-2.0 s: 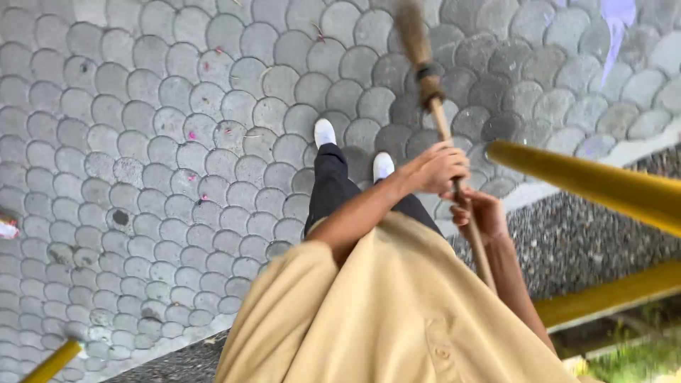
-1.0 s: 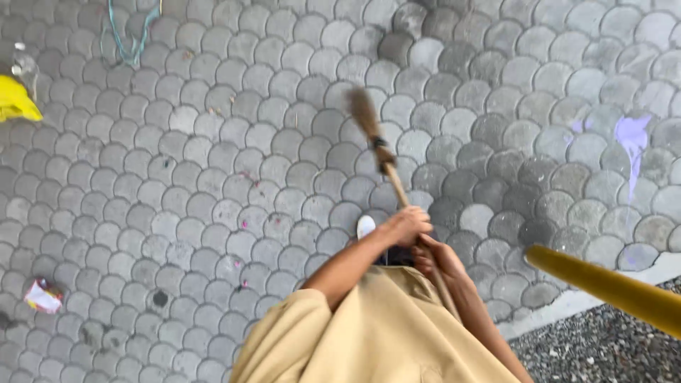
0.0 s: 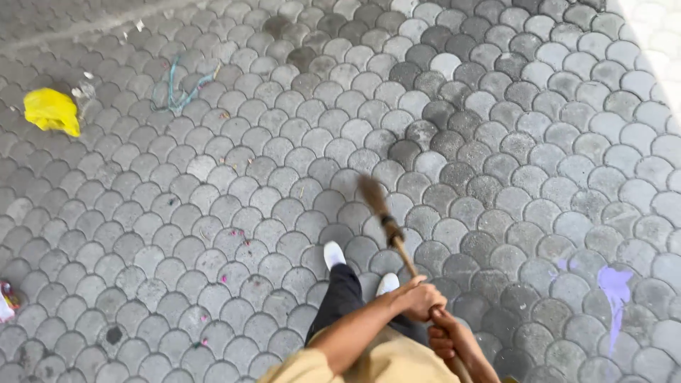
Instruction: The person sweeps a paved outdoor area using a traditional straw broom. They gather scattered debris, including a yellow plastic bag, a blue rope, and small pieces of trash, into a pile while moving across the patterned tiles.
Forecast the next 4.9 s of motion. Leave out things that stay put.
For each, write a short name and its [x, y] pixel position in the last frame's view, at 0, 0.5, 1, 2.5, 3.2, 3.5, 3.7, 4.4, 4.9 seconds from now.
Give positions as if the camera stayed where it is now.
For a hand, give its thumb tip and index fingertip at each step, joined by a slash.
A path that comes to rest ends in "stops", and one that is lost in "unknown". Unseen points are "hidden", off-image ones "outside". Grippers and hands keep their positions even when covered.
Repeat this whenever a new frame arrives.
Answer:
straw broom: [401, 250] [380, 233] [359, 199] [316, 174] [325, 140] [248, 138] [264, 127] [223, 111] [316, 31]
left hand: [430, 310]/[436, 311] [412, 284]/[416, 280] [394, 257]/[393, 256] [364, 213]/[352, 204] [356, 161]/[354, 163] [293, 169]/[291, 164] [308, 158]/[305, 156] [260, 135]/[264, 134] [348, 57]/[349, 61]
right hand: [436, 313]/[437, 315] [405, 274]/[407, 282] [385, 251]/[383, 248] [349, 202]/[351, 198] [345, 164]/[350, 163] [274, 153]/[276, 158] [279, 140]/[292, 140] [252, 108]/[252, 109] [330, 34]/[335, 40]

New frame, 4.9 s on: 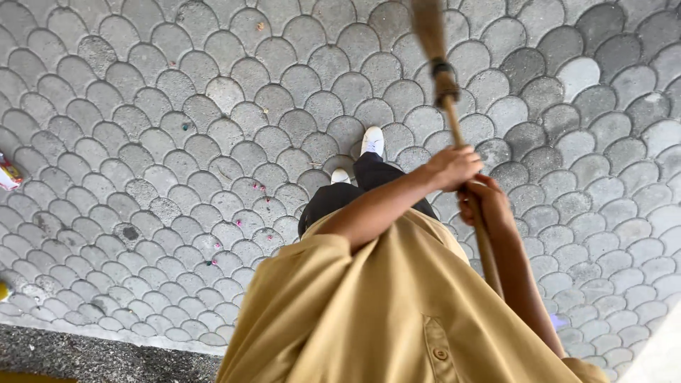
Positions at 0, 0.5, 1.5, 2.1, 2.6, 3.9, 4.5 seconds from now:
straw broom: [450, 112] [338, 112] [291, 51] [292, 7] outside outside outside
left hand: [470, 166]/[468, 170] [371, 154]/[374, 151] [341, 97]/[346, 94] [340, 45]/[346, 39] outside outside outside
right hand: [469, 180]/[469, 173] [369, 161]/[369, 157] [327, 90]/[332, 90] [337, 48]/[339, 48] outside outside outside

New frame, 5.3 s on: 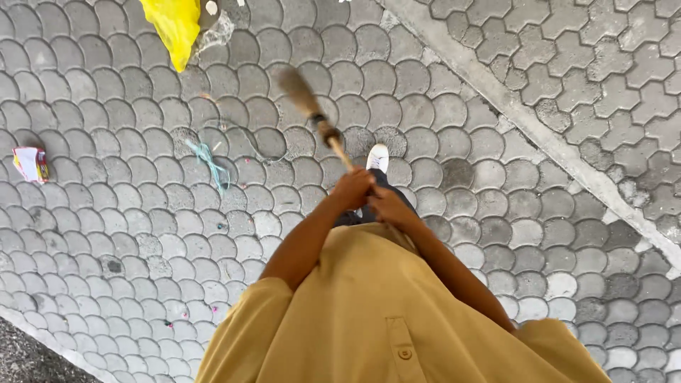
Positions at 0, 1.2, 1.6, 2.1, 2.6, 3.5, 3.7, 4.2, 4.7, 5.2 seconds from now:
straw broom: [336, 147] [456, 97] [319, 58] outside outside outside outside outside outside outside
left hand: [368, 197]/[370, 186] [468, 157]/[469, 154] [355, 104]/[355, 103] [395, 19]/[406, 5] [467, 19]/[474, 7] outside outside outside outside outside
right hand: [371, 200]/[366, 194] [469, 158]/[473, 149] [346, 99]/[346, 98] [395, 2]/outside outside outside outside outside outside outside

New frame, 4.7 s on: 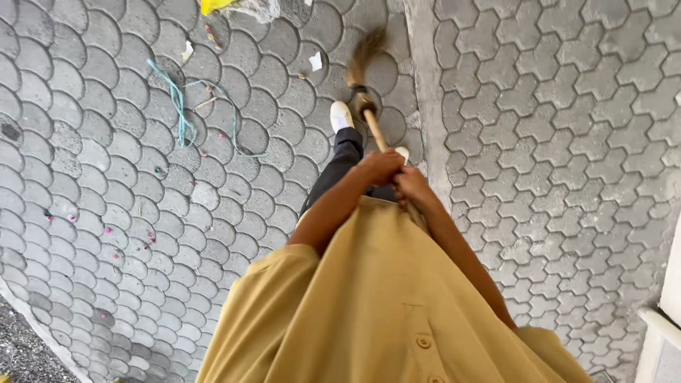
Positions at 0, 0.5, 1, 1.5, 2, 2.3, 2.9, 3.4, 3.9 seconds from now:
straw broom: [371, 120] [431, 71] outside outside outside outside outside outside outside
yellow plastic bag: [215, 5] [215, 5] outside outside stops
long clear plastic wrapper: [256, 9] [256, 9] outside [247, 4] stops
left hand: [400, 172]/[404, 167] [433, 151]/[441, 146] [362, 69]/[362, 69] outside outside outside outside outside outside
right hand: [401, 178]/[397, 173] [441, 146]/[439, 143] [367, 61]/[365, 58] outside outside outside outside outside outside

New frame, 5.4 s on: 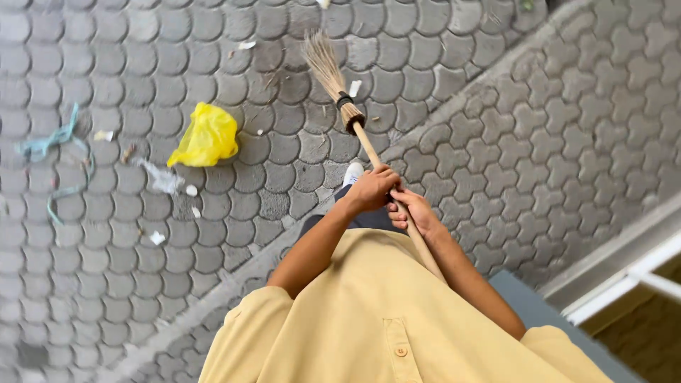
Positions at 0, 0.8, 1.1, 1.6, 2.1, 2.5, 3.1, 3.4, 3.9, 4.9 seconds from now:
straw broom: [362, 136] [311, 287] [387, 171] [381, 178] [321, 253] [326, 155] [222, 284] [220, 165] [173, 126] [139, 236]
yellow plastic bag: [206, 136] [206, 136] [206, 136] [206, 136] [206, 136] [206, 136] [206, 136] [154, 153] outside hidden
small oblong white scrap: [196, 212] [196, 212] [196, 212] [196, 212] [196, 212] [196, 212] [196, 212] [196, 212] [196, 212] [187, 115]
left hand: [388, 197]/[396, 184] [354, 281]/[338, 275] [434, 195]/[426, 175] [434, 184]/[425, 172] [359, 250]/[344, 250] [351, 210]/[350, 208] [227, 270]/[245, 263] [238, 190]/[243, 186] [210, 172]/[226, 170] [166, 238]/[188, 232]
right hand: [392, 191]/[393, 191] [351, 283]/[353, 278] [431, 190]/[429, 188] [423, 168]/[428, 174] [343, 244]/[346, 243] [352, 163]/[352, 167] [249, 251]/[248, 250] [247, 170]/[250, 167] [208, 140]/[212, 134] [163, 250]/[168, 243]

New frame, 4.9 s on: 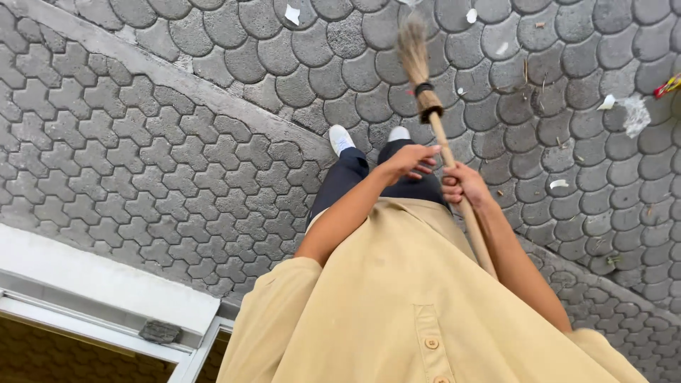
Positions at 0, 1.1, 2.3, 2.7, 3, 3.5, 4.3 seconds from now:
straw broom: [437, 126] [526, 9] outside outside outside outside outside
long clear plastic wrapper: [411, 3] outside outside stops
square white paper scrap: [293, 14] [536, 20] [551, 44] stops
small oblong white scrap: [501, 49] hidden [527, 27] stops
left hand: [436, 149]/[432, 154] [472, 59]/[462, 72] outside outside outside outside outside
right hand: [443, 168]/[442, 162] [517, 60]/[518, 56] outside outside outside outside outside

